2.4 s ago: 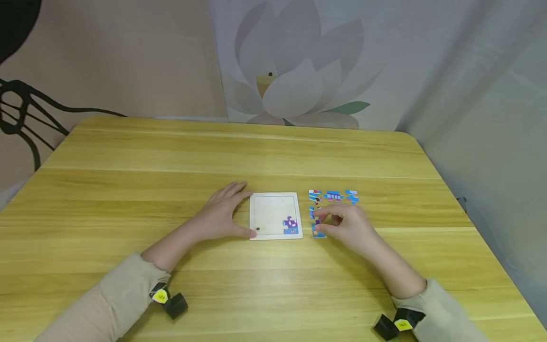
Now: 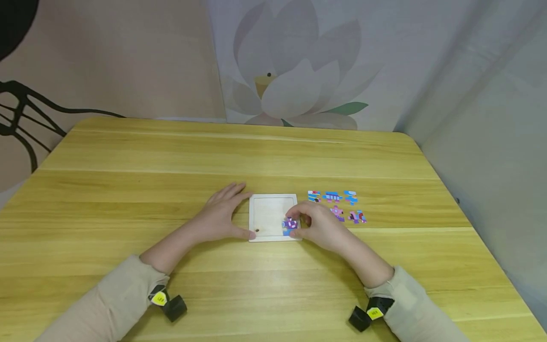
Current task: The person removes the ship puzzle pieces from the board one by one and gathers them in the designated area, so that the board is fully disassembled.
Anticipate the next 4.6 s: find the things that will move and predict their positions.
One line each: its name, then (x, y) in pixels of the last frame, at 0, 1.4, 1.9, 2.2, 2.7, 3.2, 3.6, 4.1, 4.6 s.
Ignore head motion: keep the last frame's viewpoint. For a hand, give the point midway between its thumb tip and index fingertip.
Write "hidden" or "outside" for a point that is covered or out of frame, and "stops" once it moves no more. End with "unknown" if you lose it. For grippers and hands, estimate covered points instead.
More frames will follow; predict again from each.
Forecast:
purple and blue corner puzzle piece: (290, 227) (304, 227) (323, 227) (337, 228) (354, 229) (363, 233) stops
right hand: (283, 227) (299, 220) (319, 220) (333, 221) (349, 223) (358, 226) stops

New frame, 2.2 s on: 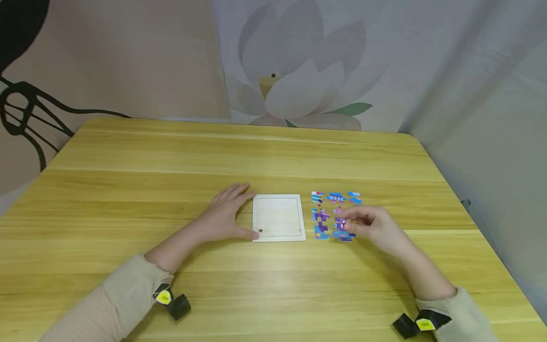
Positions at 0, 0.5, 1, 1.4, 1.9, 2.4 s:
purple and blue corner puzzle piece: (341, 229) (358, 231) (367, 234) stops
right hand: (337, 222) (353, 225) (362, 228) stops

